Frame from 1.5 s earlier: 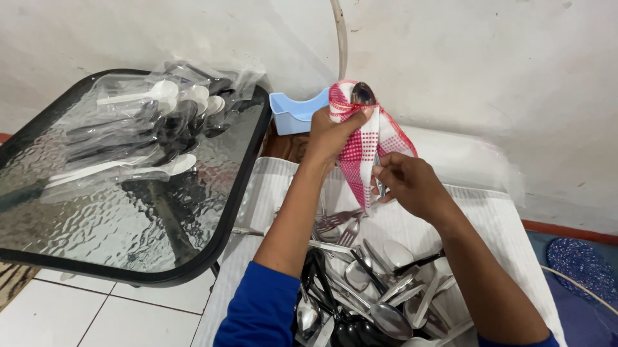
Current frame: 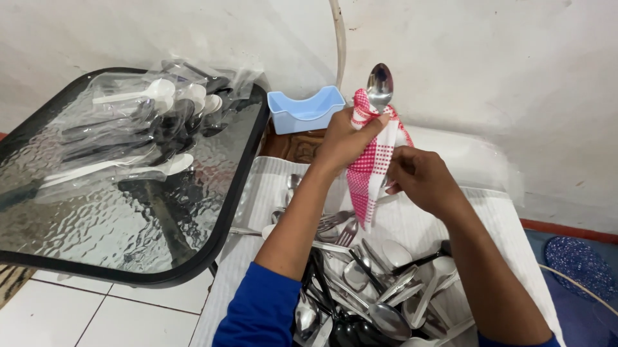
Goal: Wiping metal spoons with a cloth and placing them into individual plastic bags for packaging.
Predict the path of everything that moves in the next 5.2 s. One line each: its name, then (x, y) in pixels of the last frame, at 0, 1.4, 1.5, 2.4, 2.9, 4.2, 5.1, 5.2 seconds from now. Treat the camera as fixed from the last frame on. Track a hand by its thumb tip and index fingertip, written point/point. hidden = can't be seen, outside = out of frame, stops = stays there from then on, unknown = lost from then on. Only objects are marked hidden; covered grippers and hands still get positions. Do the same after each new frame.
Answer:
red and white checkered cloth: (371, 154) (370, 182) (369, 182) (359, 136) (347, 124) (336, 118) stops
metal spoon: (381, 120) (438, 133) (442, 132) (431, 190) (428, 201) (430, 187) stops
left hand: (388, 118)/(381, 123) (402, 172)/(396, 162) (401, 172)/(395, 164) (369, 108)/(358, 109) (351, 92)/(342, 96) (337, 82)/(328, 88) stops
right hand: (389, 165)/(381, 164) (458, 121)/(459, 133) (462, 119)/(467, 134) (440, 169)/(441, 166) (422, 169)/(427, 167) (311, 234)/(318, 235) (370, 188)/(365, 193) (387, 177)/(380, 185)

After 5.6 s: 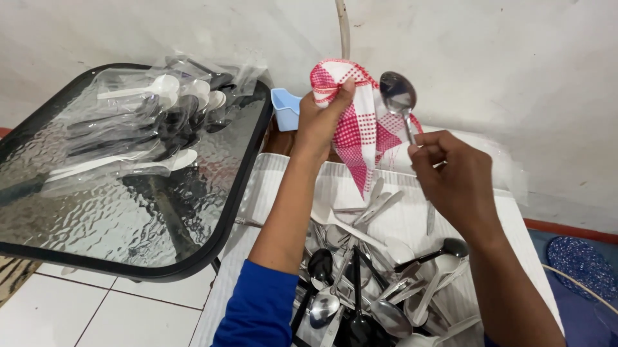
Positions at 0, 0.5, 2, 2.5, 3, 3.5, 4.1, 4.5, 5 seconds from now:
red and white checkered cloth: (359, 120) (369, 127) (369, 134) (369, 134) (368, 134) (368, 138) (364, 138) (362, 139) (367, 149)
metal spoon: (408, 125) (392, 150) stops
left hand: (359, 78)/(352, 85) (376, 90)/(369, 90) (382, 109)/(370, 97) (374, 97)/(366, 106) (382, 101)/(366, 96) (385, 111)/(368, 98) (374, 101)/(364, 100) (379, 99)/(364, 99) (389, 113)/(371, 102)
right hand: (414, 149)/(417, 144) (394, 159)/(394, 155) (394, 161)/(394, 155) (395, 160)/(395, 154) (397, 165)/(395, 157) (398, 161)/(395, 153) (395, 162)/(393, 157) (398, 163)/(393, 156) (393, 167)/(389, 162)

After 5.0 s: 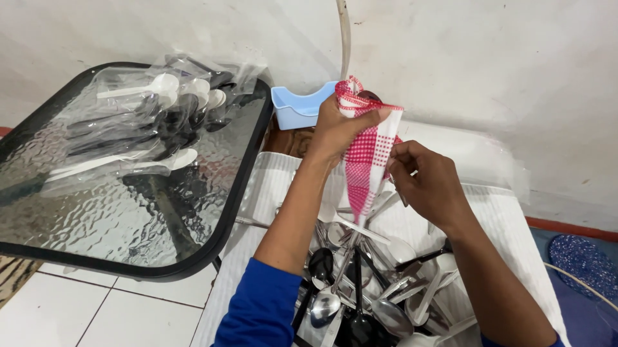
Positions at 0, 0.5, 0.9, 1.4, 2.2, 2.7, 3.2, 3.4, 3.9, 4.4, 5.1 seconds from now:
red and white checkered cloth: (367, 147) (363, 139) (366, 142) (365, 145) (365, 154) (364, 152) (355, 171) (354, 171) (375, 146) (370, 142) (367, 142)
metal spoon: (388, 149) (386, 150) (390, 150) (389, 152) (387, 146) (388, 154) (412, 144) (413, 141) (402, 145) (398, 141) (398, 140)
left hand: (389, 111)/(371, 99) (377, 99)/(362, 95) (378, 97)/(366, 105) (386, 109)/(369, 102) (393, 117)/(373, 106) (388, 115)/(371, 107) (389, 144)/(380, 140) (392, 137)/(377, 140) (390, 100)/(377, 111) (379, 96)/(361, 102) (377, 95)/(360, 106)
right hand: (394, 165)/(389, 160) (394, 163)/(390, 156) (395, 161)/(391, 156) (395, 163)/(392, 157) (395, 164)/(390, 158) (395, 167)/(390, 159) (436, 143)/(428, 144) (436, 140)/(428, 141) (407, 151)/(406, 146) stops

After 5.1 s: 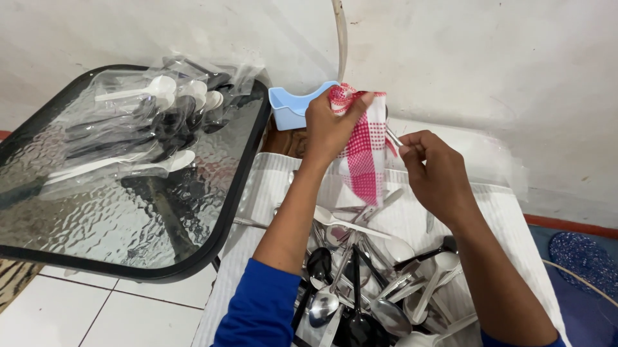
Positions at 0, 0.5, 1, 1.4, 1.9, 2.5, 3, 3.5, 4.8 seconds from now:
red and white checkered cloth: (364, 141) (354, 162) (369, 181) (374, 164) (380, 156) (376, 162) (366, 152) (364, 151) (357, 162)
metal spoon: (395, 139) (403, 140) (412, 157) (399, 91) (391, 84) (394, 100) (381, 127) (383, 148) (396, 144)
left hand: (373, 94)/(356, 105) (380, 125)/(372, 111) (391, 167)/(400, 162) (399, 126)/(398, 129) (398, 116)/(387, 114) (402, 123)/(389, 121) (383, 106)/(370, 109) (378, 104)/(366, 105) (373, 117)/(366, 116)
right hand: (406, 148)/(403, 144) (417, 146)/(416, 144) (441, 163)/(425, 157) (440, 128)/(442, 118) (402, 152)/(398, 149) (410, 157)/(407, 162) (402, 180)/(406, 181) (404, 182)/(410, 183) (411, 158)/(406, 153)

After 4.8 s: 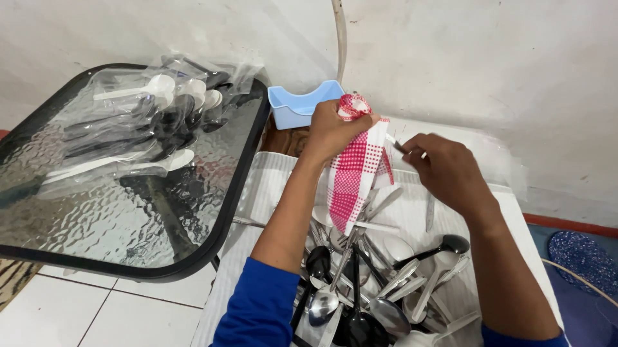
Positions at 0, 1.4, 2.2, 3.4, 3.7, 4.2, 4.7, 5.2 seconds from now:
red and white checkered cloth: (357, 162) (335, 201) (337, 199) stops
metal spoon: (396, 144) (432, 186) (437, 195) stops
clear plastic bag: hidden hidden (450, 149) (449, 148) (448, 146) (421, 101) (378, 135) (401, 166)
left hand: (373, 117)/(366, 115) (350, 181)/(347, 156) (367, 172)/(358, 149) (367, 170)/(361, 145) (368, 169)/(361, 145) (394, 142)/(384, 137) (370, 101)/(381, 97) (394, 122)/(399, 122)
right hand: (411, 158)/(406, 152) (434, 184)/(433, 171) (471, 154)/(464, 148) (458, 162)/(460, 160) (460, 161)/(460, 159) (436, 133)/(444, 134) (400, 145)/(402, 148) (429, 118)/(426, 126)

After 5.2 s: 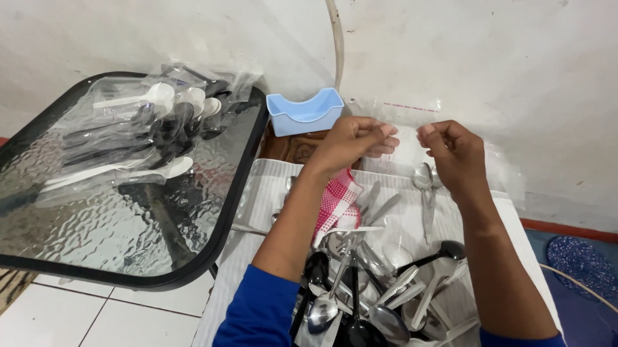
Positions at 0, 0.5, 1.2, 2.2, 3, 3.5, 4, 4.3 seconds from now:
metal spoon: (433, 200) (433, 200) (444, 183) (464, 129) (464, 140) (448, 132) (412, 162) (411, 164)
clear plastic bag: (398, 173) (389, 174) (388, 177) (379, 191) (379, 194) (375, 189) (383, 187) (383, 187)
left hand: (391, 130)/(396, 130) (386, 132)/(388, 133) (387, 133)/(385, 136) (394, 143)/(389, 148) (402, 154)/(398, 155) (392, 134)/(387, 143) (403, 147)/(401, 149) (405, 143)/(404, 144)
right hand: (425, 126)/(422, 133) (431, 185)/(446, 194) (437, 181)/(447, 182) (461, 121)/(462, 130) (462, 133)/(449, 141) (504, 122)/(504, 108) (446, 130)/(446, 128) (454, 120)/(444, 130)

